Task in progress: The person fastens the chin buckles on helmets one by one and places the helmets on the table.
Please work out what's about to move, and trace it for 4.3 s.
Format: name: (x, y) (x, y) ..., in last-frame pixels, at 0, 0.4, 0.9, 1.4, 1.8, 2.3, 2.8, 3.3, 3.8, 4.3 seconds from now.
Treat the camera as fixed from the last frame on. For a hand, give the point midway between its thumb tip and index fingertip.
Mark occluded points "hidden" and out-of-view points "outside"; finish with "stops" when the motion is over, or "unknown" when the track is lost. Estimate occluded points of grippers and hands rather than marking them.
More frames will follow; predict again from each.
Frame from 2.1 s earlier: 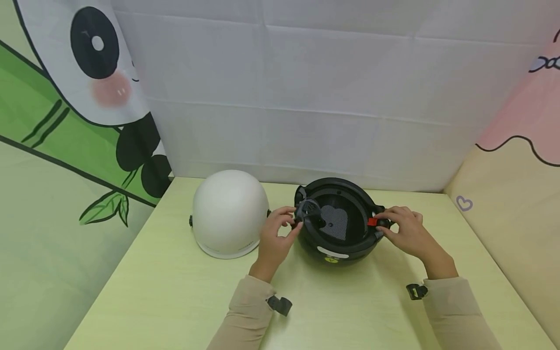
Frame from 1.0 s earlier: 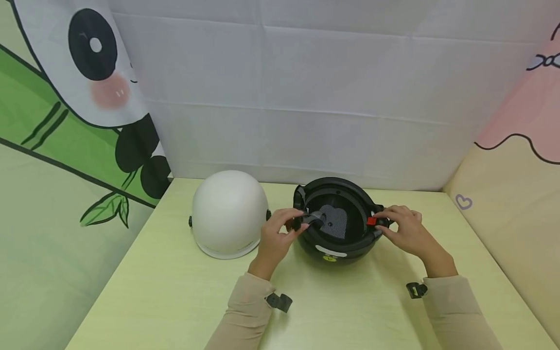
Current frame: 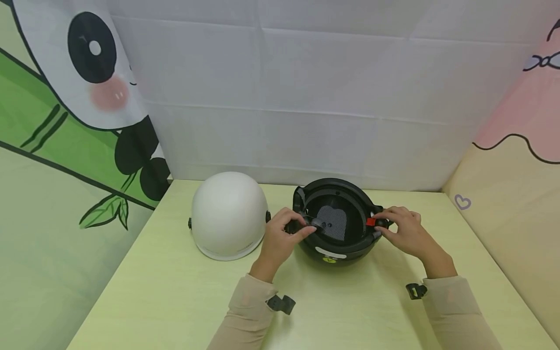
left hand: (302, 227) (298, 216) (297, 216) (305, 210) (317, 207) (327, 212) stops
right hand: (366, 224) (366, 221) (369, 213) (369, 208) (363, 206) (353, 210) (350, 213) (343, 215) (339, 216) (337, 215)

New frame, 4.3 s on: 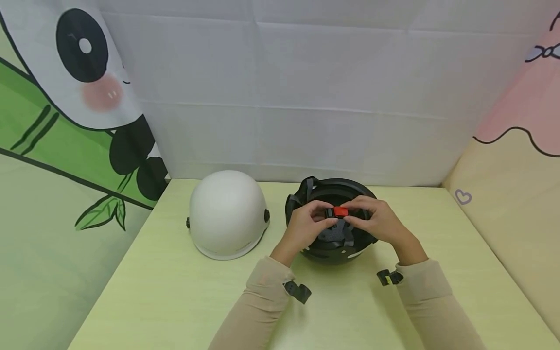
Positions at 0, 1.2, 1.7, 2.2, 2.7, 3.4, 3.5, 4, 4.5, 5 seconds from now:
left hand: (327, 214) (328, 212) (311, 207) (290, 198) (280, 198) (276, 199) (276, 199) (278, 198) (280, 201) (285, 204)
right hand: (335, 214) (340, 210) (343, 214) (345, 215) (351, 209) (343, 215) (338, 218) (306, 223) (292, 217) (295, 223)

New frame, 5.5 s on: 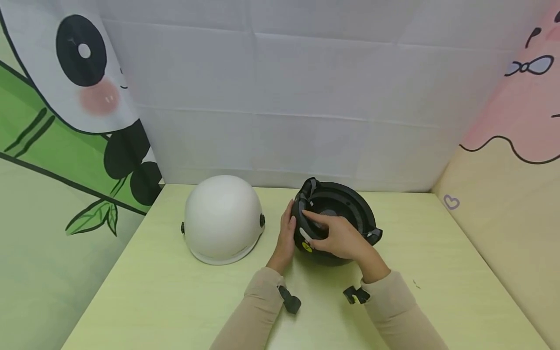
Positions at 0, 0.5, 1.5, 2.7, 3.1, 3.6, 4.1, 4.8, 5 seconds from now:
black helmet: (334, 224) (323, 218) (312, 216) (314, 218) (313, 219) (312, 218) (316, 219) (328, 222) (324, 220)
left hand: (285, 208) (287, 200) (297, 198) (293, 201) (284, 204) (279, 206) (283, 208) (295, 208) (296, 203)
right hand: (298, 227) (301, 224) (311, 226) (322, 230) (323, 230) (326, 230) (330, 210) (319, 202) (322, 201)

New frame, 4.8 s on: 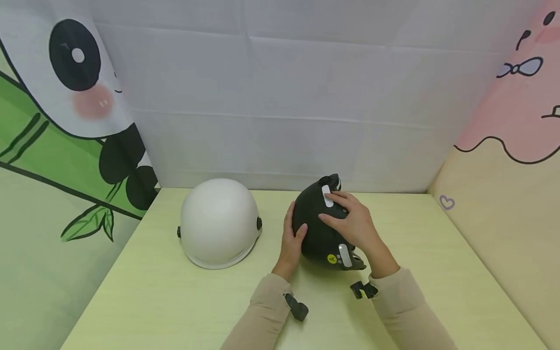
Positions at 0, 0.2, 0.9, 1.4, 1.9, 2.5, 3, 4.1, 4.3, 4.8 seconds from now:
black helmet: (325, 224) (321, 222) (321, 221) (326, 221) (330, 222) (334, 222) (335, 220) (343, 224) (344, 224) (350, 229)
left hand: (292, 211) (293, 206) (301, 202) (304, 203) (290, 204) unknown
right hand: (316, 204) (319, 203) (330, 204) (340, 207) (346, 208) (354, 209) (353, 210) (355, 206) (355, 207) (361, 208)

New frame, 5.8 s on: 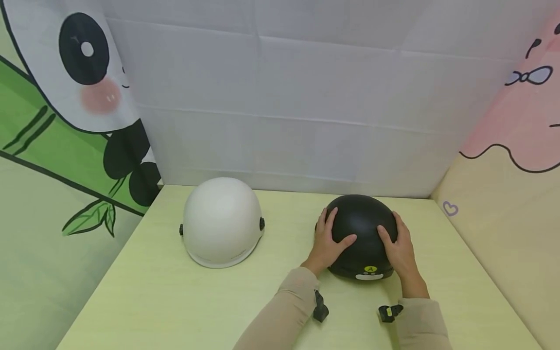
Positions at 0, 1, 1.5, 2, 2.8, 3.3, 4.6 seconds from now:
black helmet: (360, 237) (360, 237) (367, 236) (373, 235) (381, 233) (384, 232) (386, 231)
right hand: (378, 218) (375, 216) (378, 214) (383, 213) (392, 212) (397, 210) (388, 205)

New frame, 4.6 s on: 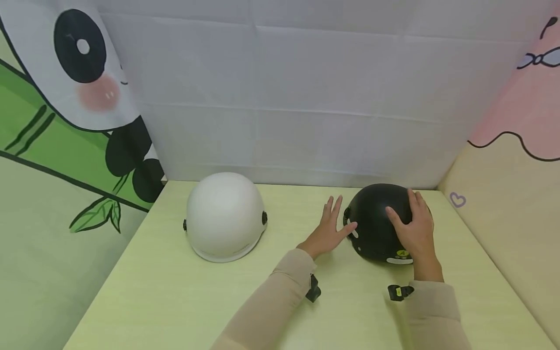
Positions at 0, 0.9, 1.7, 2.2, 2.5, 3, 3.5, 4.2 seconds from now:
right hand: (391, 198) (356, 200) (333, 203) (312, 206) (297, 207) (281, 209) (265, 208) (248, 210)

